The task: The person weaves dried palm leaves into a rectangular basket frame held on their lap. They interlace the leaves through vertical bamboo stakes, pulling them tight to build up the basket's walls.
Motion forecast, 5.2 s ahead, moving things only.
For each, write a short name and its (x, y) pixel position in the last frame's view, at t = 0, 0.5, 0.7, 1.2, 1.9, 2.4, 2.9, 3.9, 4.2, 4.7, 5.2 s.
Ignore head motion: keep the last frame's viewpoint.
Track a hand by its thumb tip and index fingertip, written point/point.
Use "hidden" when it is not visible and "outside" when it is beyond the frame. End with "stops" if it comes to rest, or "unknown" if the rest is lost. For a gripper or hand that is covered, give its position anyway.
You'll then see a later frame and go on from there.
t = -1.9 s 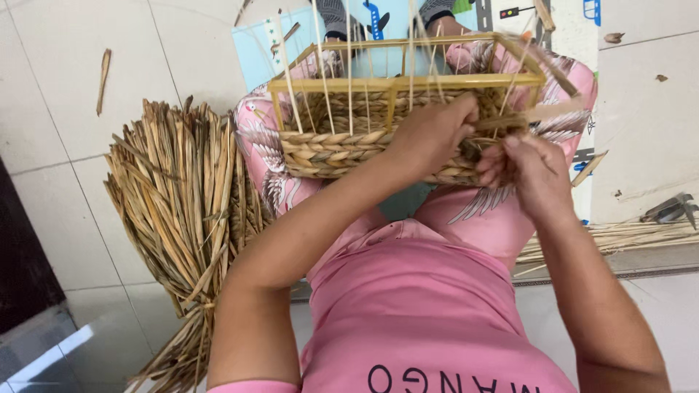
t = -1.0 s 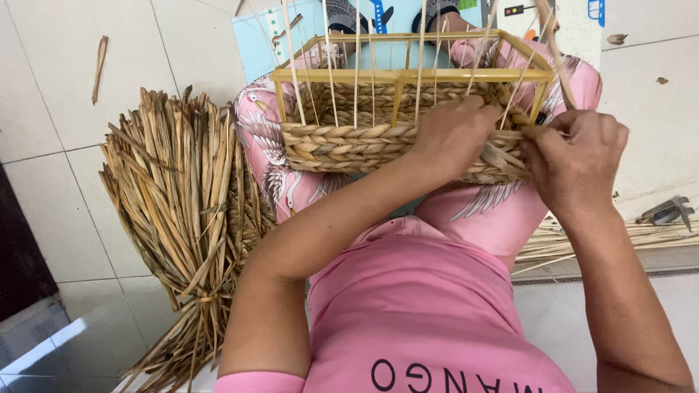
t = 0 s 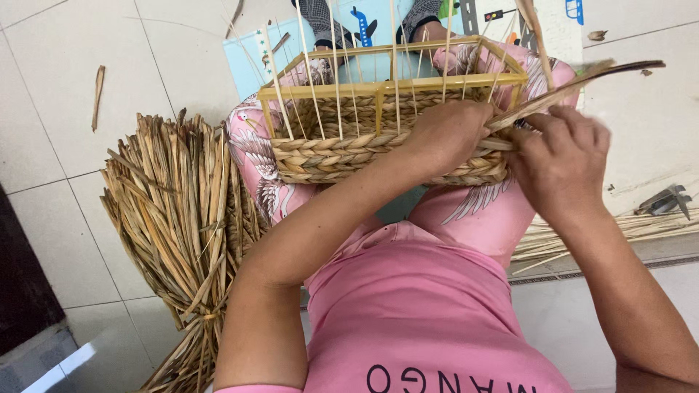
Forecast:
dried palm leaf strand: (541, 52) (529, 91) (524, 88) (544, 128) (525, 148) (509, 156) (524, 164) (526, 168) (527, 168) (529, 168) (577, 137)
dark-tipped dried palm leaf strand: (562, 91) (505, 216) (507, 214) (506, 226) (526, 249) (519, 117) (530, 54) (529, 105) (543, 118) (558, 162) hidden
left hand: (486, 131)/(482, 125) (474, 140)/(483, 132) (472, 151)/(485, 142) (483, 125)/(497, 113) (493, 126)/(502, 111) (498, 128)/(501, 107) (497, 122)/(501, 112) (501, 124)/(501, 114) (502, 123)/(501, 120) (502, 134)/(500, 119) (486, 139)/(504, 121)
right hand: (513, 151)/(517, 137) (516, 157)/(507, 135) (493, 123)/(490, 108) (534, 165)/(526, 143) (500, 184)/(513, 165) (528, 132)/(530, 130) (525, 103)/(521, 92) (543, 109)/(546, 90) (585, 89)/(578, 94) (461, 214)/(458, 186) (539, 138)/(543, 136)

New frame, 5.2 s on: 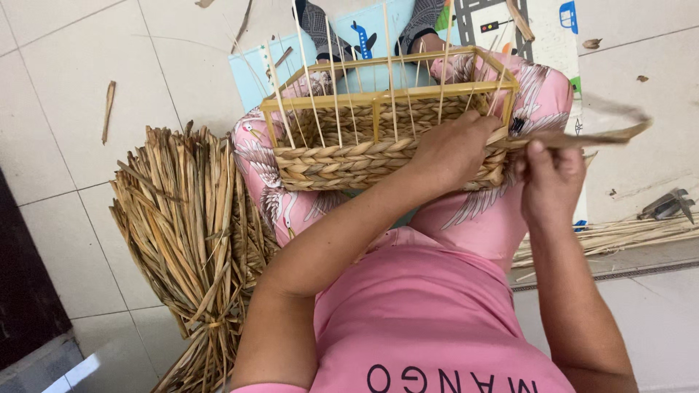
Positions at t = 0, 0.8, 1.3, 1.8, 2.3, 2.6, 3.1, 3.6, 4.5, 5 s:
rectangular woven basket: (387, 133) (385, 132) (386, 130) (385, 132) (386, 132) (381, 132) (384, 130) (388, 131) (328, 156) (334, 156)
dried palm leaf strand: (568, 140) (513, 118) (499, 117) (379, 192) (399, 168) (363, 206) (347, 242) (423, 174) (359, 183) (364, 187)
dark-tipped dried palm leaf strand: hidden hidden hidden hidden (487, 148) (481, 180) (475, 163) (465, 159) hidden hidden
flat dried palm leaf: hidden hidden hidden hidden hidden hidden hidden hidden (240, 275) (163, 218)
left hand: (479, 144)/(496, 126) (508, 116)/(486, 115) (488, 154)/(485, 146) (469, 140)/(470, 134) (468, 177)/(475, 167) (471, 142)/(475, 114) (464, 165)/(465, 127) (415, 198)/(419, 170) (255, 282)/(241, 288) (176, 228)/(168, 217)
right hand: (531, 142)/(535, 140) (533, 107)/(506, 121) (513, 110)/(511, 117) (393, 263)/(382, 242) (501, 122)/(505, 115) (499, 129)/(507, 120) (486, 126)/(487, 117) (487, 114)/(491, 110) (371, 178)/(377, 146) (369, 181)/(371, 155)

